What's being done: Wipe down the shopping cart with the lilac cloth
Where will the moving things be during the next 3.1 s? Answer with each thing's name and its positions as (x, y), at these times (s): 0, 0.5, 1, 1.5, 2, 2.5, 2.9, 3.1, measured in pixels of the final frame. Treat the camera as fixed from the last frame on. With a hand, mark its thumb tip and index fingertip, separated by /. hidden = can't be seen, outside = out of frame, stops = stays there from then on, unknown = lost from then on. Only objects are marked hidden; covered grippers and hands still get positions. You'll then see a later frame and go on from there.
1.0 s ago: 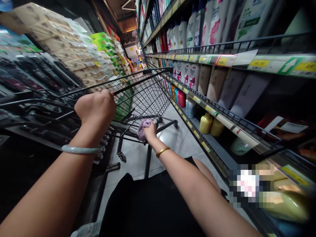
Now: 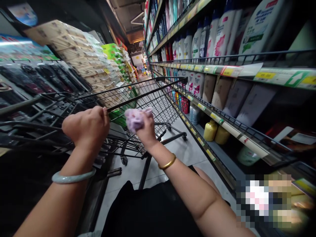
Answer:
black wire shopping cart: (123, 120) (120, 122) (118, 124) (127, 123) (123, 125) (124, 125) stops
lilac cloth: (135, 119) (131, 111) (128, 116) (142, 115) (135, 132) (139, 136) (163, 119) (153, 126)
left hand: (104, 110)/(102, 120) (93, 116)/(89, 130) (78, 126)/(76, 139) (112, 117)/(117, 112) (111, 118)/(113, 115) (115, 117)/(114, 117) (116, 117)/(113, 119) (111, 116)/(112, 119)
right hand: (132, 125)/(131, 116) (131, 119)/(127, 109) (130, 122)/(123, 115) (141, 122)/(136, 114) (134, 139)/(129, 135) (141, 139)/(137, 138) (160, 123)/(158, 120) (153, 129)/(152, 127)

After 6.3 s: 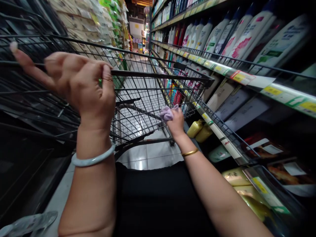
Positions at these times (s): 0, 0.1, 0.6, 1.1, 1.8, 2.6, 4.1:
black wire shopping cart: hidden hidden hidden (141, 91) (130, 83) (148, 79) (151, 84)
lilac cloth: (167, 114) (162, 117) (171, 111) (166, 115) (180, 105) (178, 107) (188, 100)
right hand: (167, 117)/(165, 115) (163, 121)/(161, 118) (171, 118)/(169, 110) (169, 119)/(166, 112) (180, 108)/(175, 104) (180, 109)/(175, 105) (180, 101)/(181, 92)

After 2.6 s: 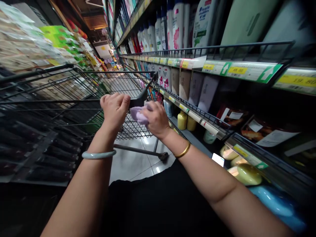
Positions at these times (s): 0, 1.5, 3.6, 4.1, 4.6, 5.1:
black wire shopping cart: (94, 105) (95, 110) (112, 108) (103, 116) (100, 118) (99, 115)
lilac cloth: (140, 114) (146, 104) (115, 151) (116, 164) (123, 155) (129, 139)
left hand: (127, 95)/(128, 104) (100, 118)/(95, 128) (76, 121)/(69, 135) (74, 124)/(71, 139) (67, 126)/(67, 142) (66, 127)/(64, 144)
right hand: (141, 116)/(137, 114) (140, 108)/(137, 100) (121, 143)/(114, 142) (113, 165)/(114, 166) (124, 150)/(121, 153) (133, 139)/(128, 138)

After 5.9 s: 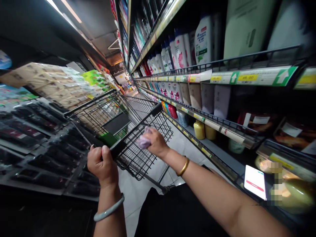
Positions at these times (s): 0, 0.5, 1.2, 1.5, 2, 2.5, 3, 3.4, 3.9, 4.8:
black wire shopping cart: (126, 128) (126, 130) (129, 128) (129, 131) (130, 131) (126, 130) (127, 129) (126, 131) (130, 132) (135, 122)
lilac cloth: (145, 139) (155, 127) (141, 141) (149, 133) (142, 145) (145, 133) (137, 140) (141, 132) (152, 120) (173, 124)
left hand: (106, 147)/(107, 159) (107, 145)/(107, 158) (107, 146)/(106, 159) (109, 145)/(107, 159) (108, 146)/(108, 159) (108, 147)/(108, 161) (109, 151)/(111, 164) (108, 153)/(110, 166) (110, 150)/(110, 165) (147, 121)/(139, 134)
right hand: (146, 141)/(143, 137) (155, 131)/(152, 126) (141, 143)/(139, 138) (150, 137)/(148, 127) (145, 148)/(140, 135) (148, 135)/(143, 127) (142, 137)/(134, 132) (143, 135)/(137, 129) (153, 123)/(152, 111) (175, 121)/(176, 115)

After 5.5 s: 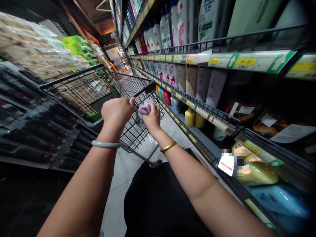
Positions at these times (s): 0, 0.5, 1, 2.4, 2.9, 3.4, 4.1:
black wire shopping cart: (116, 102) (116, 104) (112, 105) (100, 113) (98, 108) (92, 112) (89, 120)
lilac cloth: (145, 108) (135, 127) (120, 154) (149, 117) (147, 111) (142, 124) (136, 118)
left hand: (136, 98)/(127, 109) (135, 96)/(126, 106) (130, 99)/(123, 108) (101, 115)/(97, 123) (132, 97)/(127, 106) (116, 109)/(113, 123) (111, 123)/(109, 140)
right hand: (147, 112)/(151, 105) (136, 128)/(137, 120) (122, 152)/(120, 149) (143, 110)/(145, 107) (145, 100)/(148, 99) (140, 117)/(140, 113) (133, 109)/(133, 105)

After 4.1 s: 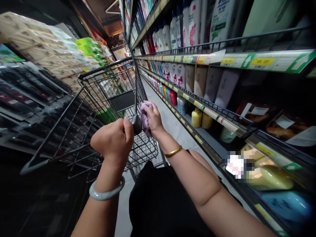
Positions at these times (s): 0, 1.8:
lilac cloth: (146, 116) (149, 110)
right hand: (143, 107)/(143, 103) (144, 105)/(150, 102)

